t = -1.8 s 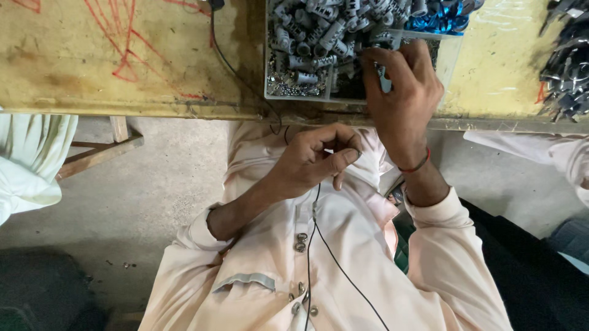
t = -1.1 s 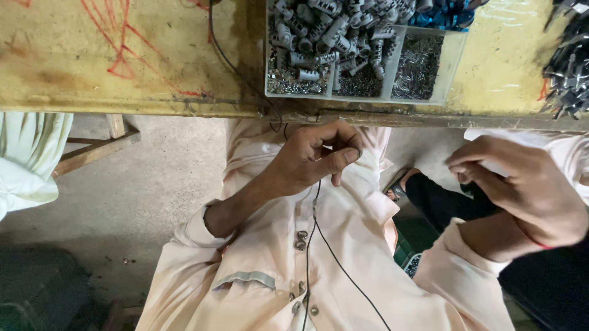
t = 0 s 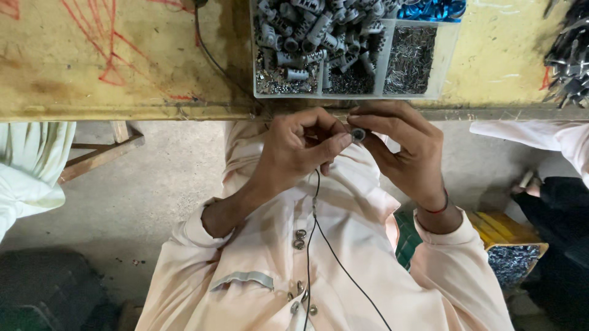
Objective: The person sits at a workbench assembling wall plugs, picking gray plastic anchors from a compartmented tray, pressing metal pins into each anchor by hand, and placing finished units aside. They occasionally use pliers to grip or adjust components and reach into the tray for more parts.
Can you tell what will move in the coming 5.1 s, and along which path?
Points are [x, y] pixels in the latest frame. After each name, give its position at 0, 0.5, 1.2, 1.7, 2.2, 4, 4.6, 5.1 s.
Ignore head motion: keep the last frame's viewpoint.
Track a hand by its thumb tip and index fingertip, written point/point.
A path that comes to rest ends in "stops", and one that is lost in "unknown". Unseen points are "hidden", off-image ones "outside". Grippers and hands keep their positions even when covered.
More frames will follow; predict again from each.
gray slotted lock cylinder: [358, 134] [348, 159] [325, 140] hidden hidden [337, 108] [339, 121] [334, 126]
blue metal cap: hidden hidden hidden hidden [426, 25] [348, 113] [350, 126] [345, 130]
bunch of black-headed keys: hidden hidden hidden hidden hidden outside [516, 31] [487, 60]
left hand: [345, 140]/[342, 139] [337, 165]/[333, 161] [329, 143]/[326, 127] [323, 128]/[322, 119] [325, 130]/[325, 121] [344, 124]/[352, 101] [344, 133]/[352, 112] [339, 138]/[348, 117]
right hand: [358, 134]/[358, 117] [359, 156]/[348, 146] [329, 139]/[334, 113] [416, 68]/[415, 61] [437, 32]/[441, 22] outside [569, 64]/[573, 56] [545, 76]/[554, 68]

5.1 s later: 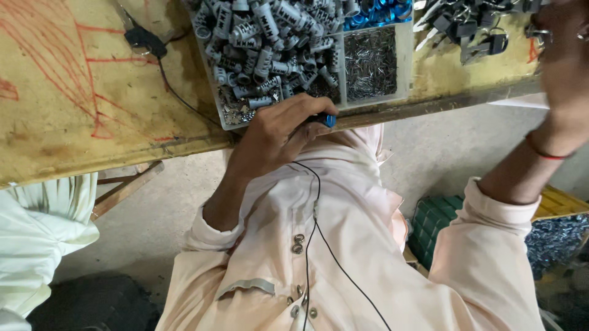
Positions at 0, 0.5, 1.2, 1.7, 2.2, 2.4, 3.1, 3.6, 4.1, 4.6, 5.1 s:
gray slotted lock cylinder: [318, 119] [318, 115] [387, 109] hidden hidden hidden hidden hidden hidden hidden hidden
blue metal cap: [329, 120] [329, 116] [400, 110] [408, 127] hidden hidden hidden hidden hidden hidden hidden
bunch of black-headed keys: [469, 23] [472, 21] [470, 80] [458, 71] [542, 74] [569, 39] [473, 18] stops
left hand: [327, 129]/[329, 108] [327, 126]/[329, 104] [387, 121]/[401, 93] [380, 134]/[404, 103] [364, 130]/[371, 79] [347, 123]/[353, 80] [275, 96]/[279, 90] [281, 99]/[276, 85] [271, 106]/[273, 84] [299, 106]/[296, 92] [331, 92]/[333, 83]
right hand: [534, 27]/[541, 16] [529, 4]/outside [448, 112]/[466, 82] [418, 125]/[421, 93] [568, 7]/outside outside [332, 80]/[339, 70] [334, 80]/[339, 67] [337, 79]/[343, 68] [351, 70]/[351, 68] [354, 84]/[350, 87]

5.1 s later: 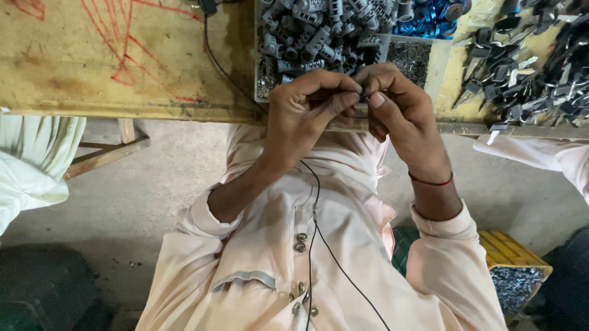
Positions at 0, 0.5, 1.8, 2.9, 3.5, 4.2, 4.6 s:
tiny metal lock shutter: [362, 95] [364, 93] [348, 89] hidden [353, 98] [352, 101] [351, 107]
left hand: [352, 97]/[355, 88] [353, 93]/[355, 84] [342, 94]/[343, 86] [351, 99]/[358, 94] [339, 99]/[347, 93] [338, 104]/[342, 100] [339, 111]/[345, 101]
right hand: [375, 94]/[370, 97] [373, 92]/[365, 93] [353, 86]/[359, 74] [353, 103]/[363, 97] [363, 102]/[367, 101] [356, 105]/[363, 100] [365, 109]/[364, 102]

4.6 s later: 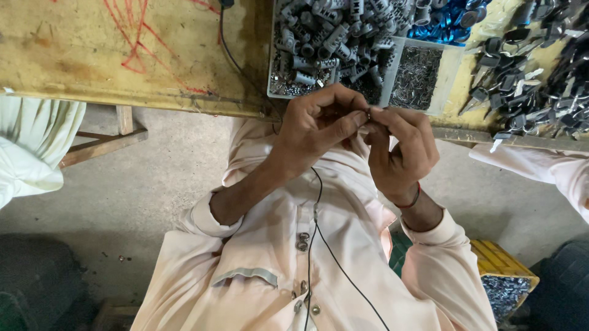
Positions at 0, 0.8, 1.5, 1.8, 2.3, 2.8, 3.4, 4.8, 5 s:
gray slotted lock cylinder: hidden hidden [383, 122] [373, 123] [367, 127] [364, 124] hidden [366, 119] [367, 122]
tiny metal lock shutter: [368, 115] [362, 138] [363, 123] [363, 129] hidden hidden hidden hidden hidden
left hand: [357, 118]/[362, 109] [354, 139]/[360, 138] [353, 126]/[361, 125] [357, 130]/[357, 127] [356, 130]/[351, 129] [360, 143]/[357, 124] [355, 122]/[358, 116] [362, 139]/[356, 133] [361, 140]/[359, 133]
right hand: [380, 118]/[381, 111] [392, 89]/[396, 82] [385, 122]/[397, 103] [378, 125]/[378, 110] [379, 121]/[375, 113] [372, 133]/[371, 118] [481, 60]/[490, 41] [386, 133]/[387, 116] [384, 128]/[384, 117]

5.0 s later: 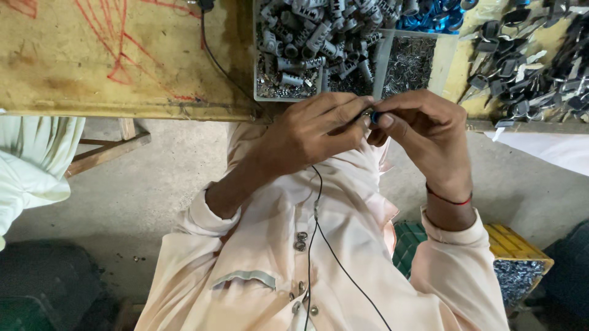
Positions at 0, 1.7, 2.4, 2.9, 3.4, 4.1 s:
bunch of black-headed keys: [501, 63] [535, 93] [475, 105] [467, 106] hidden hidden
gray slotted lock cylinder: [363, 116] [379, 130] [402, 139] [420, 146] hidden hidden
blue metal cap: [375, 118] [391, 132] [415, 140] [434, 146] hidden hidden
left hand: [358, 135]/[355, 128] [385, 141]/[396, 123] [402, 144]/[424, 125] [429, 158]/[439, 132] [377, 125]/[385, 80] [293, 93]/[308, 74]
right hand: [381, 121]/[380, 109] outside/[578, 114] [445, 140]/[448, 114] [447, 145]/[458, 115] outside [359, 87]/[363, 78]

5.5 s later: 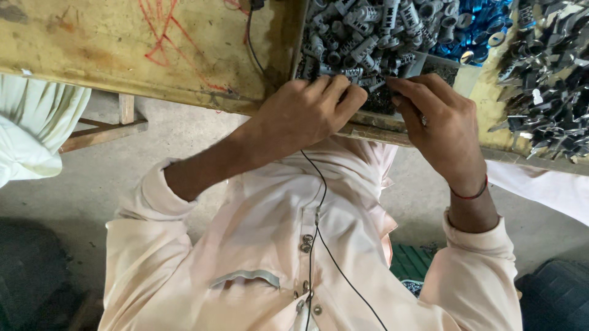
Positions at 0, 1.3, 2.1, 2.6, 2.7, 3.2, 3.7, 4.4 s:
tiny metal lock shutter: hidden [317, 96] [370, 134] [370, 140] [372, 141] [361, 160] [347, 174] [331, 185]
left hand: [340, 110]/[345, 96] [316, 97]/[308, 94] [357, 135]/[365, 125] [352, 149]/[364, 136] [352, 151]/[365, 139] [351, 167]/[358, 153] [342, 179]/[342, 165] [327, 190]/[328, 181]
right hand: [395, 99]/[393, 84] [392, 98]/[390, 87] [386, 133]/[398, 125] [377, 141]/[392, 129] [377, 144]/[392, 132] [371, 160]/[386, 148] [353, 171]/[367, 137] [325, 132]/[321, 115]

